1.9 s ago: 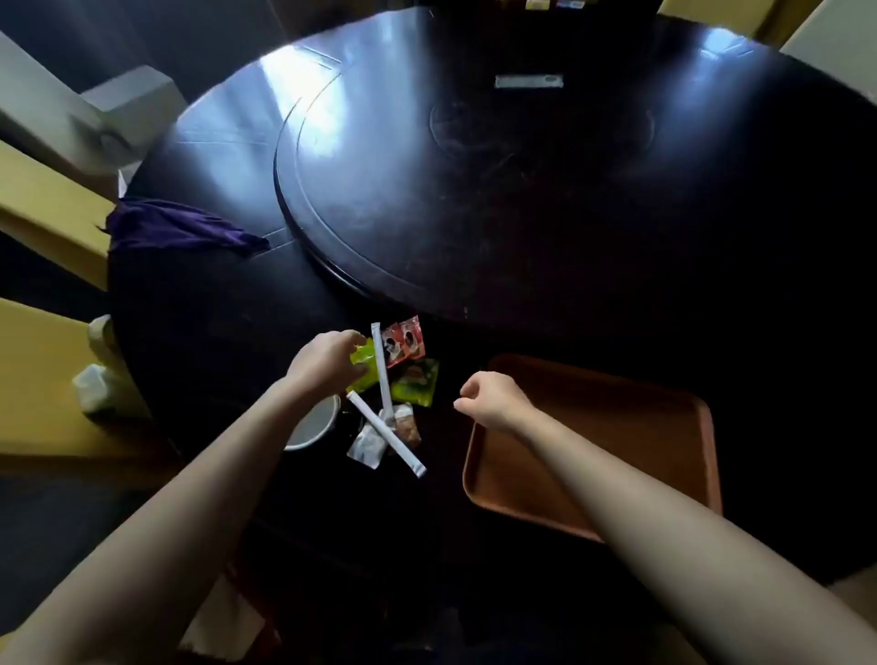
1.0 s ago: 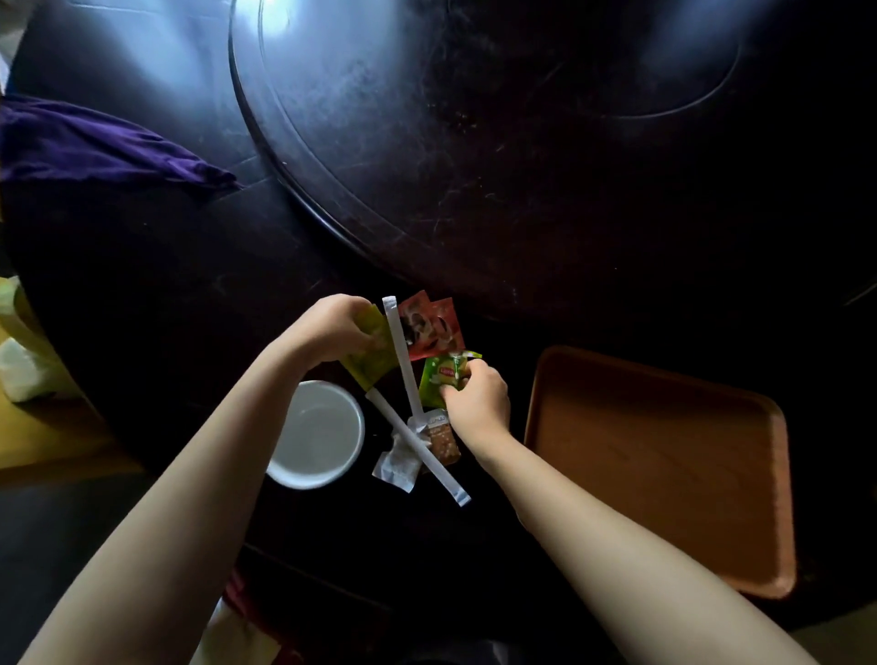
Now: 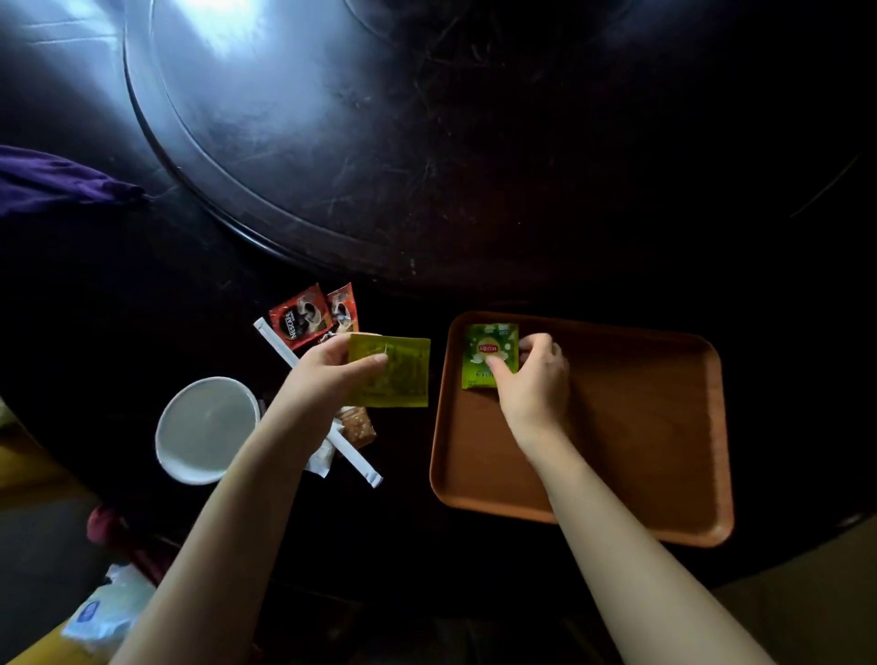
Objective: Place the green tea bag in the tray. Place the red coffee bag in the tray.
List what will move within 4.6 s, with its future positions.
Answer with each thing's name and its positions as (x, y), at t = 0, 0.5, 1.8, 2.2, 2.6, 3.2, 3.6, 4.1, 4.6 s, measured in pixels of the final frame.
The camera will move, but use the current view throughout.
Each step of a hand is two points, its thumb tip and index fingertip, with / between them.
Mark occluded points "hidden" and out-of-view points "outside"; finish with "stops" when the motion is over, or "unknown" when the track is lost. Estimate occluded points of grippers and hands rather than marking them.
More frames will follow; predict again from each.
green Lipton tea bag: (388, 372) (394, 387) (536, 410) (545, 406) (556, 362) (530, 360) (530, 359) (540, 360) (540, 360)
left hand: (387, 360)/(392, 350) (392, 375)/(398, 362) (516, 416)/(524, 403) (517, 411)/(518, 399) (500, 366)/(497, 338) (497, 372)/(496, 346) (494, 373)/(494, 347) (473, 345)/(471, 325) (305, 323)/(288, 290)
right hand: (491, 354)/(520, 348) (480, 390)/(488, 356) (557, 380)/(556, 360) (554, 401)/(573, 395) (565, 361)/(569, 360) (531, 371)/(541, 339) (531, 371)/(543, 343) (525, 354)/(532, 331) (341, 332)/(365, 334)

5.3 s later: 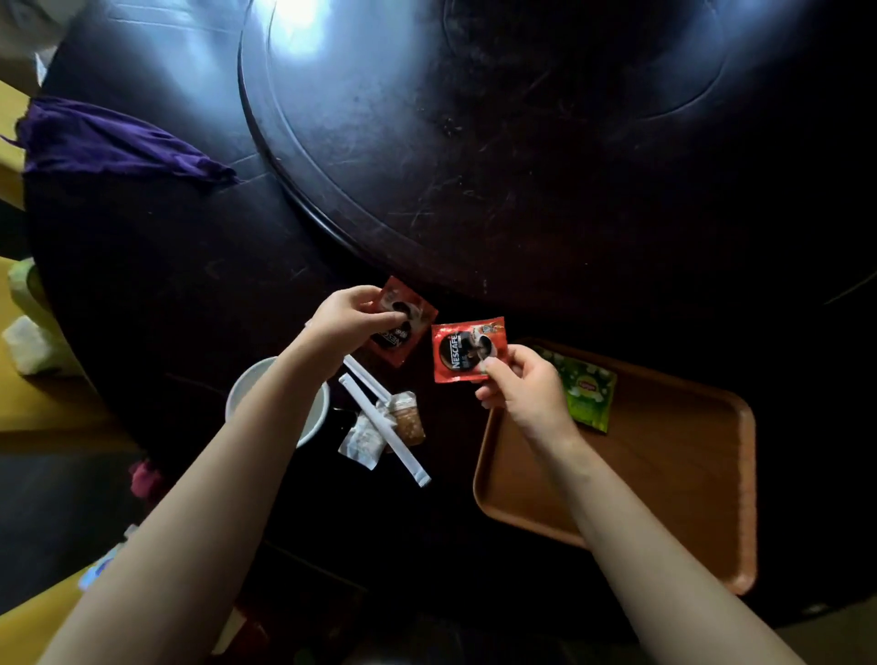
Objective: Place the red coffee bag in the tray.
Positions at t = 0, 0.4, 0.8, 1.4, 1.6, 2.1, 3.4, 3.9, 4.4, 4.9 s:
red Nescafe coffee sachet: (469, 350) (599, 404) (638, 455) (654, 417) (637, 406) stops
red Nescafe coffee sachet: (400, 321) (555, 431) (587, 467) (528, 423) (521, 427) (514, 434) (643, 460) (693, 491) (705, 432) (692, 430)
left hand: (407, 316)/(404, 305) (581, 389)/(579, 398) (627, 439)/(618, 423) (525, 418)/(532, 402) (514, 420)/(525, 408) (509, 428)/(519, 417) (616, 460)/(621, 455) (646, 466)/(669, 465) (565, 497)/(567, 447) (570, 493)/(571, 441)
right hand: (484, 360)/(481, 359) (618, 416)/(615, 418) (656, 434)/(656, 434) (676, 429)/(682, 425) (657, 414)/(662, 412) (657, 415)/(665, 424) (660, 481)/(670, 480) (698, 479)/(697, 480) (707, 440)/(743, 425) (671, 442)/(695, 422)

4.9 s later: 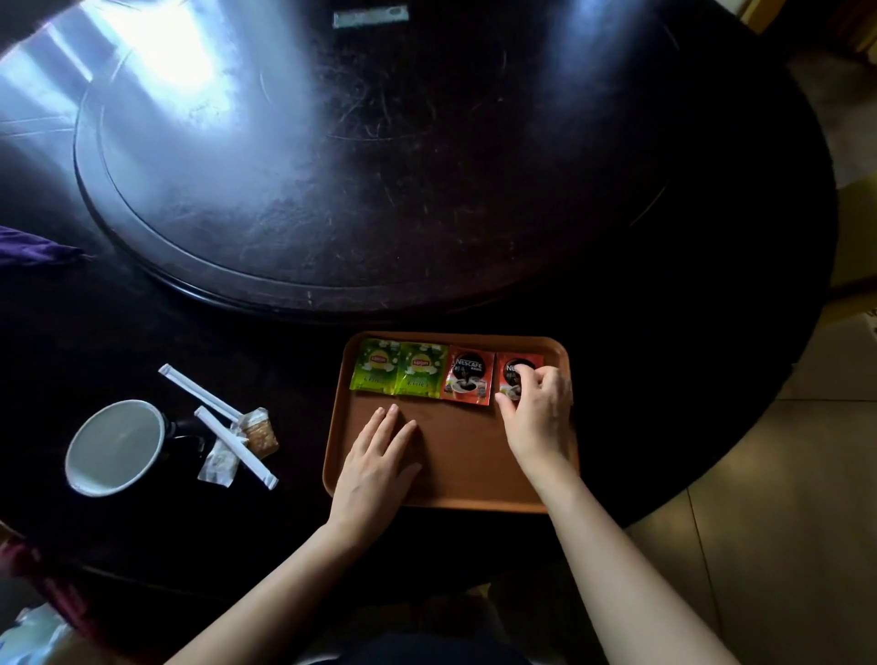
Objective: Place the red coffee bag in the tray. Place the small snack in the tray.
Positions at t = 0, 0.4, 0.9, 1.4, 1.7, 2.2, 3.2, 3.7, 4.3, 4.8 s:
small wrapped cracker snack: (260, 433) (260, 433) (260, 433) (260, 433) (260, 433) (251, 434) (361, 431) (379, 445) (369, 441) (375, 439)
small wrapped cracker snack: (221, 462) (221, 462) (221, 462) (221, 462) (221, 462) (238, 456) (280, 442) (292, 445) (297, 441) (406, 437)
left hand: (418, 460)/(412, 414) (414, 465)/(411, 419) (417, 463)/(411, 413) (342, 445)/(328, 398) (257, 474)/(234, 438) (249, 477)/(234, 453) (268, 448)/(278, 438) (291, 442)/(300, 436) (303, 437)/(311, 432) (367, 442)/(371, 418)
right hand: (503, 393)/(522, 371) (498, 393)/(518, 370) (497, 394)/(515, 369) (373, 405)/(381, 387) (265, 419)/(280, 397) (237, 438)/(253, 419) (369, 444)/(363, 404) (379, 454)/(387, 424) (362, 443)/(374, 417) (426, 436)/(419, 435)

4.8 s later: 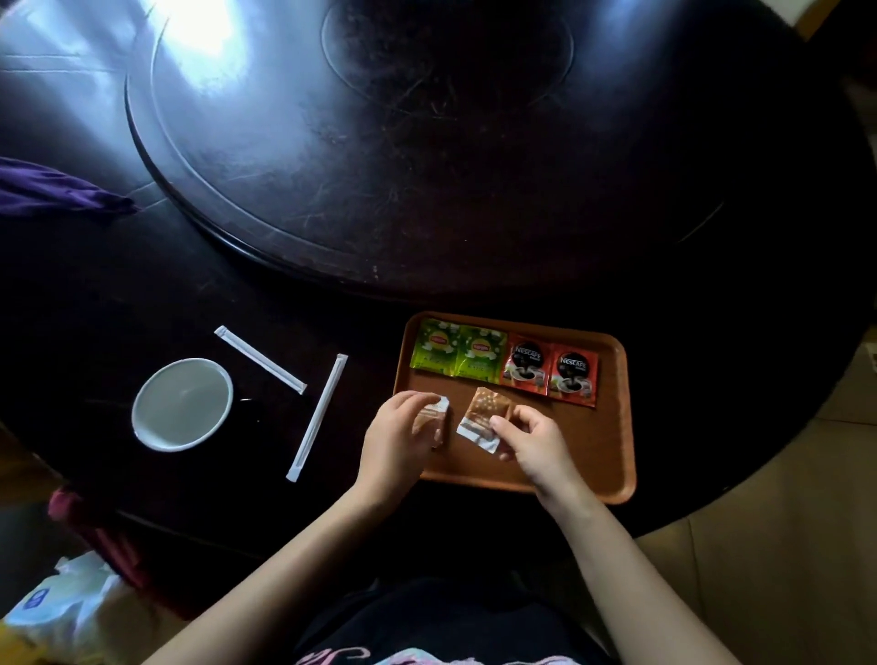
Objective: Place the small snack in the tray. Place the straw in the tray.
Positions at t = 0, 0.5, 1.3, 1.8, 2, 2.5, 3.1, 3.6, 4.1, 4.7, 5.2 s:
small wrapped cracker snack: (485, 418) (493, 441) (463, 428) stops
white paper-wrapped straw: (260, 359) (260, 359) (260, 359) (260, 359) (260, 359) (260, 359) (248, 367) (331, 303) (507, 361) (545, 425) (549, 421)
white paper-wrapped straw: (317, 417) (317, 417) (317, 417) (317, 417) (317, 417) (310, 405) (281, 441) (306, 432) (424, 375) (428, 393) (439, 393)
left hand: (433, 420)/(437, 398) (437, 433)/(441, 421) (433, 435)/(439, 419) (434, 437)/(438, 422) (435, 438)/(439, 422) (315, 419)/(312, 416) (293, 461)/(289, 454) (321, 427)/(339, 426) (431, 359)/(450, 360) (425, 376)/(442, 376) (433, 378)/(450, 380)
right hand: (492, 419)/(485, 417) (517, 421)/(532, 414) (462, 432)/(471, 408) (464, 427)/(480, 406) (463, 426)/(479, 405) (355, 365)/(365, 356) (295, 372)/(295, 367) (370, 334)/(370, 337) (556, 396)/(559, 399) (601, 427)/(595, 430) (602, 421)/(601, 424)

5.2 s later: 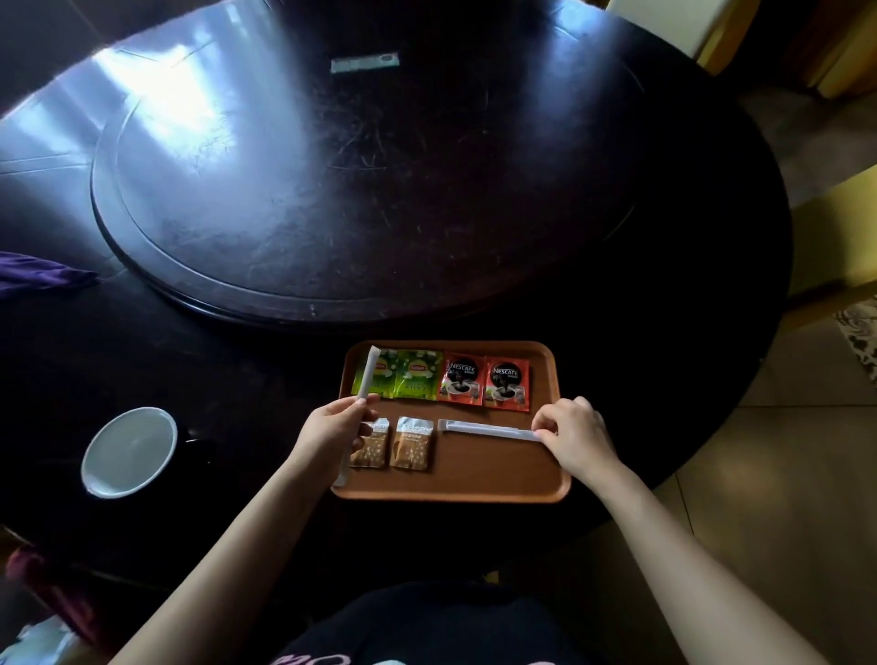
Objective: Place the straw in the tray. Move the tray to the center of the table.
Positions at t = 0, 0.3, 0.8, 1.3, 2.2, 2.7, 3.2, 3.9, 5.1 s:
white paper-wrapped straw: (491, 431) (491, 430) (493, 430) (493, 430) (493, 430) (493, 430) (469, 232) stops
white paper-wrapped straw: (358, 410) (363, 410) (462, 444) (501, 458) (498, 459) (466, 249) stops
brown rectangular tray: (451, 421) (451, 421) (451, 421) (451, 421) (451, 421) (451, 421) (449, 418) (453, 429) (426, 187)
left hand: (365, 399)/(381, 399) (368, 400)/(384, 400) (453, 446)/(461, 458) (460, 455)/(463, 451) (452, 455)/(459, 449) (429, 438)/(432, 427) (336, 436)/(334, 423) (333, 440)/(338, 433) (318, 213)/(331, 193)
right hand: (535, 423)/(535, 426) (536, 424)/(535, 419) (512, 433)/(511, 439) (564, 459)/(561, 459) (548, 464)/(550, 454) (536, 442)/(539, 430) (564, 434)/(573, 422) (567, 442)/(569, 433) (531, 196)/(535, 190)

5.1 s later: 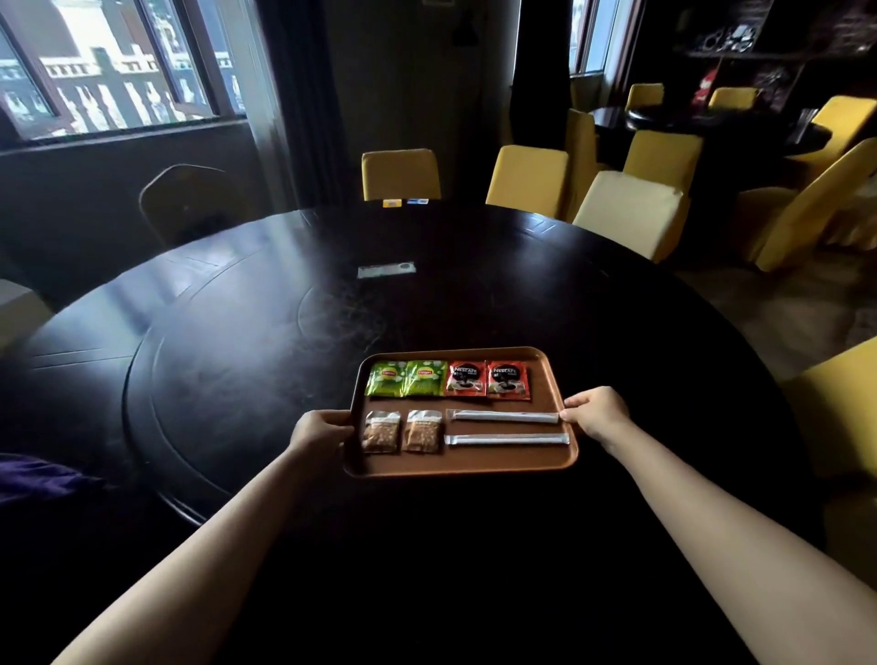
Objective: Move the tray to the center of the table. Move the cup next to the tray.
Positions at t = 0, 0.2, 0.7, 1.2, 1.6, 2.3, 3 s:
brown rectangular tray: (459, 411) (459, 422) (456, 436) (448, 442) stops
black cup with white interior: outside outside outside outside outside outside (253, 446)
left hand: (354, 437)/(368, 417) (358, 446)/(367, 430) (362, 455)/(368, 439) (264, 499)/(269, 491) outside outside (177, 621)/(153, 582)
right hand: (559, 417)/(561, 410) (550, 430)/(548, 427) (546, 445)/(542, 448) (481, 457)/(484, 438) (247, 634)/(250, 616) outside (302, 453)/(306, 462)

